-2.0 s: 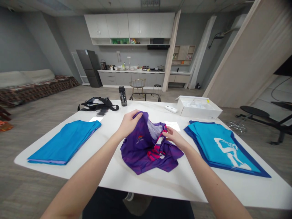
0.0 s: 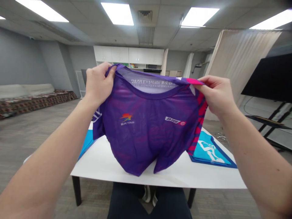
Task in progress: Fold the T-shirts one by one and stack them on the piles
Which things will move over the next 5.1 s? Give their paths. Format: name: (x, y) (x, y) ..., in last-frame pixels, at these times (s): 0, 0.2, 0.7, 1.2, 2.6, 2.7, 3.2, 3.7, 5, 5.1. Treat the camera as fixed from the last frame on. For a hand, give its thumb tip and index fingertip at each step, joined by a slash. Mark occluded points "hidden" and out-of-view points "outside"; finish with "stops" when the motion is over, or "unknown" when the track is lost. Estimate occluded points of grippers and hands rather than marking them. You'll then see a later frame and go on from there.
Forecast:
purple T-shirt with pink patterned sleeve: (148, 120) (152, 123) (148, 150) (146, 151) (145, 150) (145, 149) (145, 152) (145, 151) (143, 151) (143, 151)
left hand: (115, 66)/(115, 74) (124, 62)/(122, 69) (136, 113)/(134, 116) (137, 121)/(134, 122) (121, 125)/(120, 126) (119, 123)/(118, 124) (127, 128)/(125, 126) (124, 126)/(122, 124) (141, 129)/(139, 126) (140, 130)/(139, 126)
right hand: (191, 82)/(193, 85) (189, 71)/(191, 80) (160, 115)/(162, 118) (154, 122)/(156, 125) (170, 125)/(171, 125) (170, 124)/(171, 124) (160, 127)/(162, 127) (165, 127)/(167, 126) (148, 127)/(150, 125) (150, 128)/(152, 126)

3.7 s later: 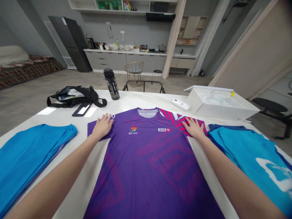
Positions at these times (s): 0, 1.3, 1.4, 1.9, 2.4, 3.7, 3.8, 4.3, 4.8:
left hand: (113, 120)/(111, 115) (142, 127)/(140, 119) (142, 129)/(139, 120) (141, 145)/(139, 133) (133, 178)/(131, 159) outside outside/(110, 208) outside (122, 198)/(121, 175)
right hand: (183, 121)/(186, 118) (155, 123)/(158, 117) (159, 124)/(162, 118) (157, 146)/(160, 135) (169, 180)/(171, 161) outside outside outside (178, 196)/(182, 173)

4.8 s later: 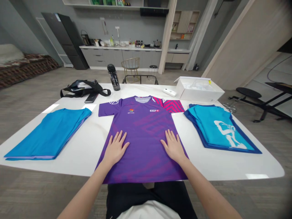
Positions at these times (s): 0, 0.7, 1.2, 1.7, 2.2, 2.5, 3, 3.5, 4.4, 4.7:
left hand: (128, 143)/(126, 133) (116, 103)/(114, 101) (113, 106)/(109, 103) (131, 102)/(130, 99) unknown
right hand: (162, 140)/(166, 131) (169, 102)/(171, 100) (171, 103)/(178, 102) (157, 100)/(160, 98) (167, 98)/(170, 97) (172, 102)/(178, 101) (161, 98)/(165, 95) (148, 98)/(153, 95) (172, 102)/(176, 102) (171, 102)/(176, 101)

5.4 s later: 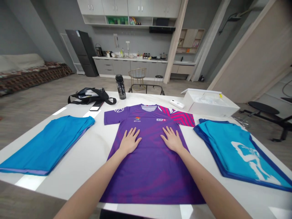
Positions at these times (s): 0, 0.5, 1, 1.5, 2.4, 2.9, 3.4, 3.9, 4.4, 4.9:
purple T-shirt with pink patterned sleeve: (150, 147) (150, 147) (150, 147) (150, 147) (142, 149) (146, 152) (144, 153) (143, 151) (141, 152) (146, 147)
left hand: (141, 138)/(140, 130) (146, 161)/(145, 148) (146, 198)/(147, 177) (166, 175)/(170, 166) (204, 177)/(198, 168) (210, 186)/(198, 185) (170, 187)/(173, 179) (166, 201)/(167, 188) (149, 154)/(153, 152) (145, 111)/(141, 110)
right hand: (161, 135)/(163, 127) (160, 161)/(161, 148) unknown

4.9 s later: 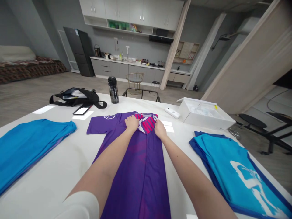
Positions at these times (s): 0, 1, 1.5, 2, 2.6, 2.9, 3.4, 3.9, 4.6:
purple T-shirt with pink patterned sleeve: (137, 161) (135, 157) (134, 159) (133, 158) (134, 158) (129, 166) stops
left hand: (138, 119)/(134, 118) (135, 113)/(133, 108) (134, 118)/(136, 116) (132, 121)/(133, 117) (144, 124)/(145, 119) (150, 135)/(151, 128) (161, 179)/(161, 162) (165, 218)/(168, 196) outside
right hand: (156, 123)/(155, 120) (156, 122)/(154, 120) (155, 119)/(154, 118) (153, 119)/(154, 117) (152, 119)/(154, 115) (151, 128)/(151, 123) (159, 148)/(158, 140) (165, 185)/(160, 171) outside

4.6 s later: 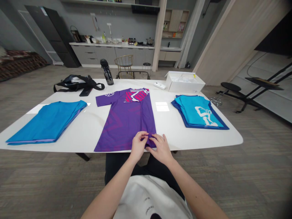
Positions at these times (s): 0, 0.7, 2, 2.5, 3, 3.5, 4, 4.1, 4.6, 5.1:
purple T-shirt with pink patterned sleeve: (129, 120) (129, 121) (135, 129) (138, 121) (133, 121) (134, 121) (138, 123) (138, 122) (139, 125) (138, 126)
left hand: (146, 138)/(148, 134) (148, 152)/(153, 152) (104, 100)/(100, 98) (99, 97)/(97, 98) (105, 94)/(105, 88) (117, 92)/(118, 91) (136, 95)/(137, 95) (137, 97)/(138, 97) (141, 101)/(141, 100) (131, 106)/(132, 100)
right hand: (149, 146)/(149, 139) (159, 149)/(156, 145) (117, 103)/(117, 105) (100, 97)/(101, 97) (103, 88)/(104, 89) (121, 85)/(120, 85) (137, 88)/(136, 88) unknown

